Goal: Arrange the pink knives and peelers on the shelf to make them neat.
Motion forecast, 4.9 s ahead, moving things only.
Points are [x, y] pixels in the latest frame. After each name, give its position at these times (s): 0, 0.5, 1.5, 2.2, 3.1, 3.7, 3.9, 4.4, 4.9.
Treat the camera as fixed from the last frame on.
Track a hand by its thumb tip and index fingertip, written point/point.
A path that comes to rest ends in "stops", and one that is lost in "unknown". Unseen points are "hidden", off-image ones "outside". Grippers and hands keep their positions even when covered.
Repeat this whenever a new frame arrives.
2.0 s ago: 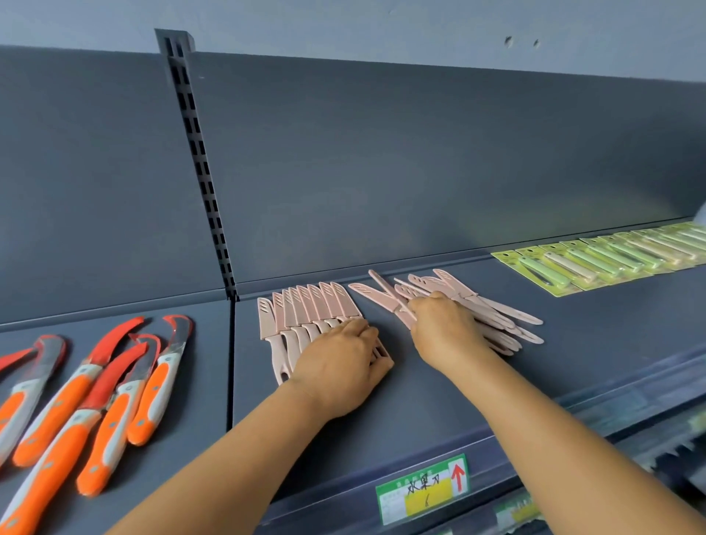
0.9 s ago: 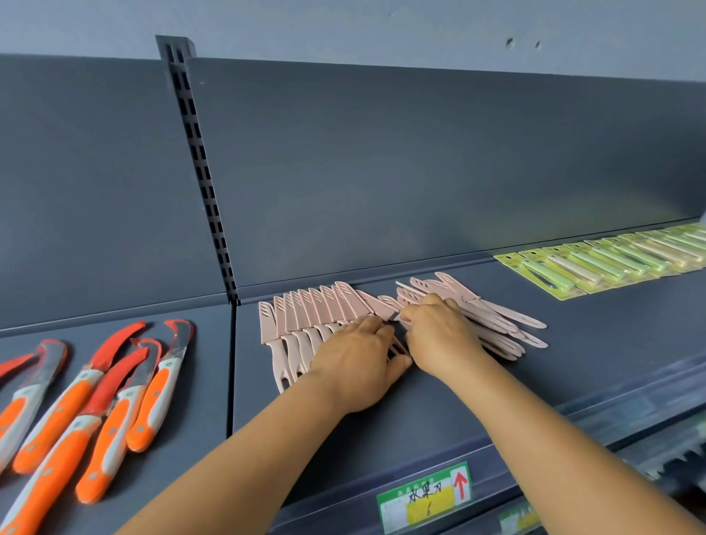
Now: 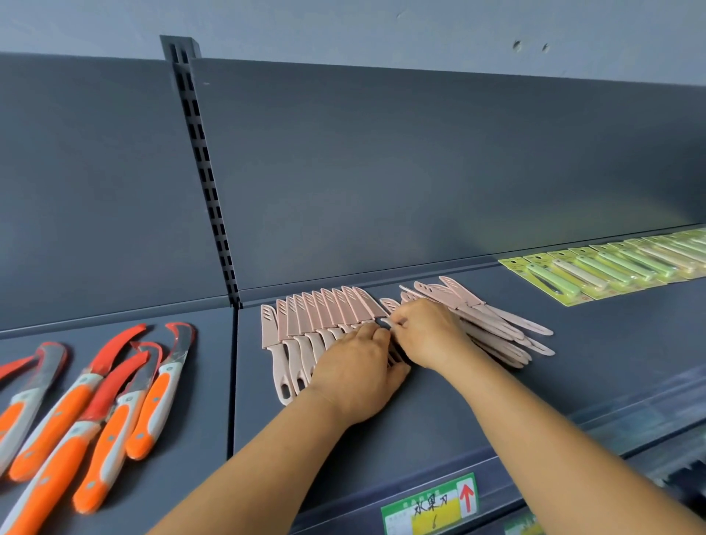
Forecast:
pink sheathed knife: [394, 307] [422, 331] [421, 312] [419, 306] [419, 306] hidden hidden hidden hidden
pink sheathed knife: hidden hidden hidden [458, 328] [410, 310] [410, 306] [410, 306] [410, 306] hidden
pink sheathed knife: hidden hidden hidden hidden hidden [470, 307] [473, 314] [428, 306] [427, 304]
left hand: [408, 355]/[391, 329] [415, 357]/[400, 323] [423, 356]/[407, 333] [432, 353]/[414, 321] [438, 349]/[420, 324] [448, 343]/[431, 309] [450, 346]/[431, 317] [449, 345]/[430, 320] [454, 340]/[435, 308]
right hand: [399, 324]/[397, 335] [438, 341]/[425, 333] [427, 326]/[418, 336] [456, 327]/[452, 330] [426, 313]/[414, 320] [478, 314]/[462, 304] [483, 323]/[459, 316] [436, 312]/[422, 310] [467, 311]/[457, 319]

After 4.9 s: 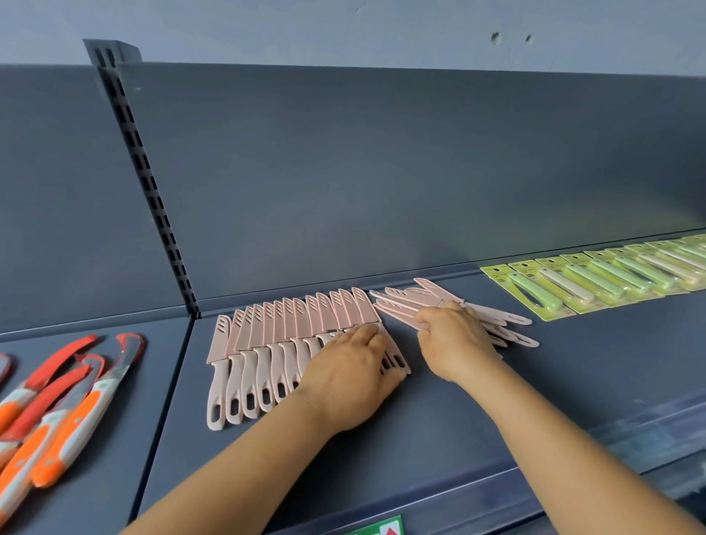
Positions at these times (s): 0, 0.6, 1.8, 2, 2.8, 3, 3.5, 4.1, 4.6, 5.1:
pink sheathed knife: [420, 323] [408, 325] [384, 320] [385, 320] hidden hidden hidden hidden hidden hidden
pink sheathed knife: hidden hidden [417, 306] [430, 312] [405, 303] [398, 315] [390, 314] [381, 316] hidden hidden
pink sheathed knife: hidden hidden hidden [433, 331] [433, 331] [433, 331] [428, 342] [399, 318] [390, 314] hidden
pink sheathed knife: hidden hidden hidden hidden hidden [451, 305] [451, 305] [432, 321] [410, 314] [409, 312]
left hand: [405, 361]/[392, 323] [413, 361]/[400, 328] [412, 361]/[397, 329] [414, 358]/[400, 316] [420, 358]/[411, 324] [420, 358]/[411, 325] [431, 360]/[422, 320] [424, 357]/[420, 318] [424, 357]/[418, 321] [442, 350]/[432, 313]
right hand: [428, 326]/[418, 335] [433, 332]/[422, 335] [400, 325]/[396, 344] [436, 312]/[428, 310] [436, 309]/[416, 298] [417, 321]/[403, 316] [420, 350]/[415, 331] [447, 338]/[438, 328] [427, 319]/[428, 339] [474, 322]/[460, 297]

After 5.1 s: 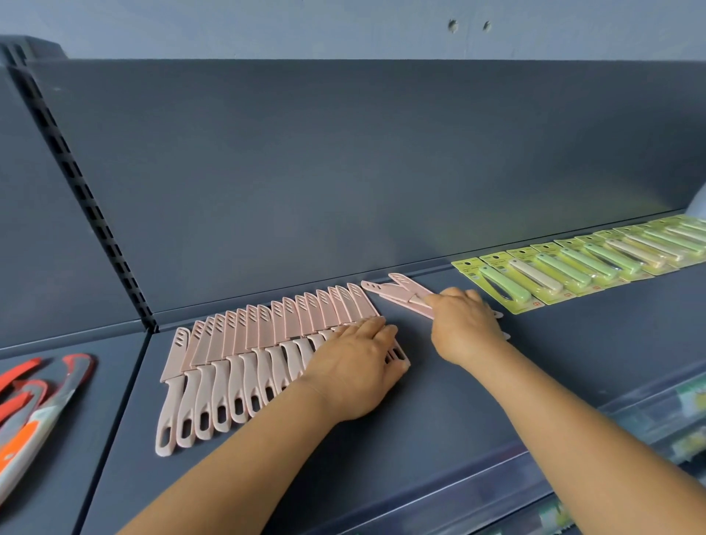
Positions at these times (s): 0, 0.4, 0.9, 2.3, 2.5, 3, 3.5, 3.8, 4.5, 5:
pink sheathed knife: [417, 300] [410, 298] [385, 313] [378, 310] hidden hidden hidden hidden hidden hidden
pink sheathed knife: hidden [413, 305] [413, 305] [403, 308] [395, 310] [397, 311] [396, 310] [396, 310] hidden hidden
pink sheathed knife: hidden hidden [453, 316] [453, 316] [453, 316] [453, 316] [445, 313] [427, 306] [415, 311] [410, 309]
left hand: [407, 353]/[398, 314] [412, 351]/[397, 332] [413, 351]/[396, 337] [425, 349]/[409, 334] [426, 347]/[411, 326] [427, 349]/[413, 323] [433, 348]/[413, 329] [432, 348]/[412, 328] [439, 341]/[426, 303] [445, 343]/[426, 329]
right hand: [442, 320]/[429, 295] [437, 305]/[423, 291] [418, 329]/[419, 337] [423, 317]/[412, 311] [416, 324]/[407, 326] [411, 330]/[400, 336] [464, 327]/[446, 304] [436, 312]/[425, 305] [457, 301]/[447, 288] [448, 307]/[437, 312]

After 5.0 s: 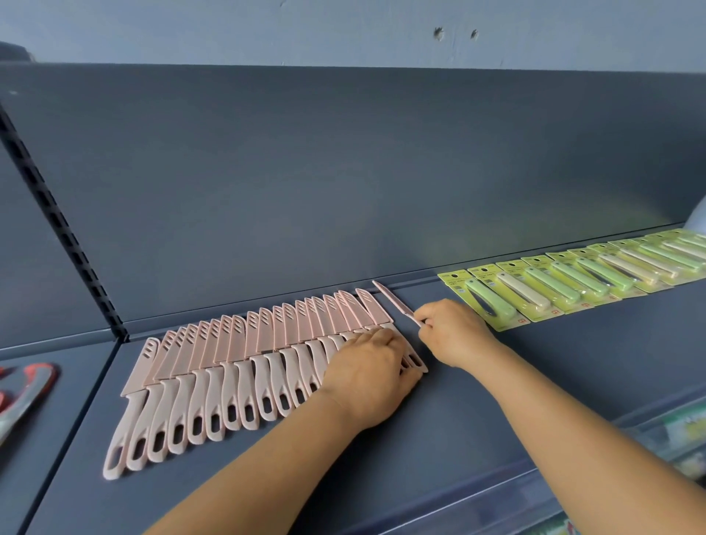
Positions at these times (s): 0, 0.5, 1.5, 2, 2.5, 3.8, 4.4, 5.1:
pink sheathed knife: [413, 314] [399, 320] [397, 321] [389, 328] [351, 381] hidden hidden hidden
left hand: [421, 362]/[404, 345] [415, 363]/[394, 332] [409, 365]/[387, 341] [380, 366]/[365, 337] [127, 459]/[145, 403] outside outside outside
right hand: [429, 322]/[418, 327] [410, 325]/[399, 322] [395, 332]/[393, 325] [393, 334]/[396, 319] [193, 431]/[193, 385] outside outside outside

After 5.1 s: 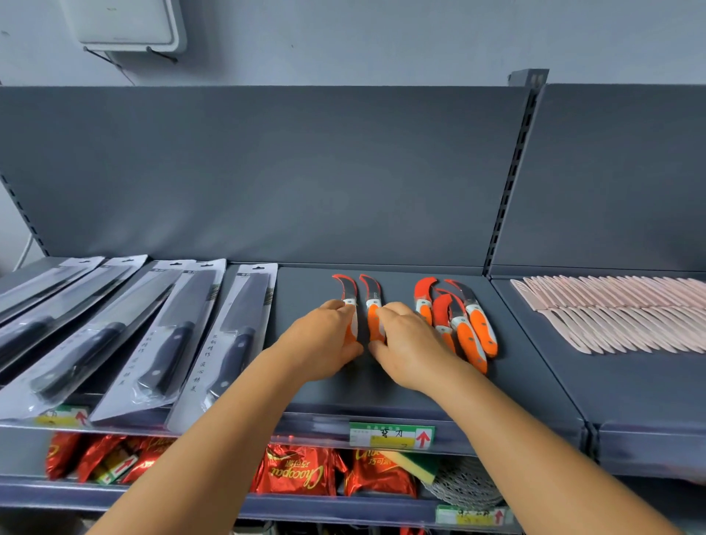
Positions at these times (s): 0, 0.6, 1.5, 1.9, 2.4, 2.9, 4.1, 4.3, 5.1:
orange curved knife: [424, 303] [421, 306] [407, 308] [407, 306] [407, 313] stops
orange curved knife: [443, 328] [466, 319] [439, 317] [434, 310] stops
orange curved knife: [464, 331] [464, 331] [464, 331] [464, 331] [492, 324] [470, 311] [463, 314] stops
orange curved knife: [478, 318] [478, 318] [478, 318] [478, 318] [506, 314] [499, 313] [484, 317] stops
packaged kitchen knife: [33, 289] [33, 289] [33, 289] [33, 289] [33, 289] [33, 289] [33, 289] [33, 289] outside
packaged kitchen knife: [55, 311] [55, 311] [55, 311] [55, 311] [55, 311] [55, 311] [55, 311] [55, 311] [32, 324]
left hand: [360, 344]/[350, 328] [433, 337]/[429, 328] [418, 331]/[412, 314] [415, 335]/[414, 312] [505, 356]/[493, 327] [492, 342]/[476, 330] [194, 345]/[192, 298] [64, 357]/[71, 309] outside
right hand: [372, 331]/[373, 311] [471, 348]/[462, 332] [424, 347]/[431, 313] [426, 340]/[430, 317] [503, 332]/[490, 312] [502, 342]/[491, 321] [231, 336]/[233, 293] [100, 354]/[113, 306] outside/[13, 324]

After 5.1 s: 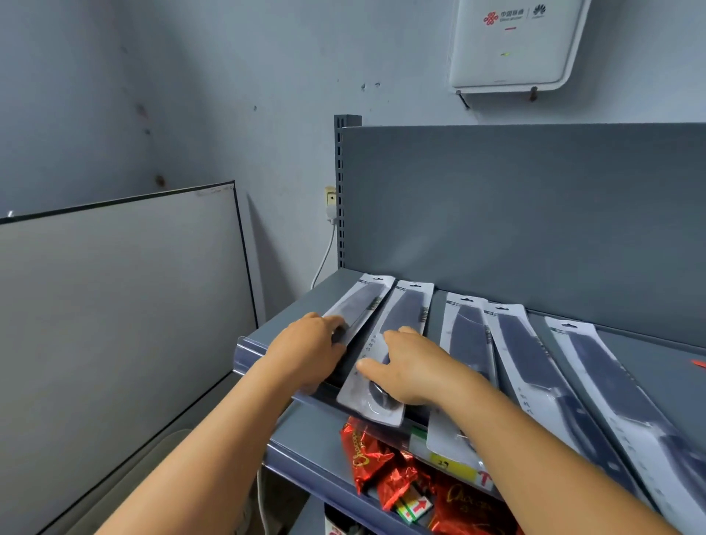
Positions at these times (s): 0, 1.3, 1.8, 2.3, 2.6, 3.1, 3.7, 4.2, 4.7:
packaged kitchen knife: [351, 312] [317, 321] stops
packaged kitchen knife: [393, 342] [365, 332] stops
packaged kitchen knife: [466, 359] [455, 358] [465, 364] [419, 347] [419, 343] [424, 346] stops
packaged kitchen knife: [546, 386] [546, 386] [541, 386] [499, 388] [491, 379] stops
packaged kitchen knife: [629, 403] [629, 403] [629, 403] [629, 403] [629, 403] [629, 403] [608, 421] [569, 410] [563, 407]
left hand: [342, 342]/[347, 329] [384, 333]/[376, 290] [510, 403]/[492, 388] [444, 383]/[428, 389] [436, 378]/[422, 381] [441, 375]/[429, 381] [513, 443]/[509, 375] [509, 441]/[505, 379] [505, 442]/[501, 378]
right hand: [356, 357]/[382, 339] [391, 334]/[411, 298] [550, 416]/[539, 371] [491, 402]/[510, 409] [486, 390]/[501, 397] [476, 379]/[492, 390] [596, 420]/[600, 408] [569, 413]/[577, 421] [561, 406]/[566, 412]

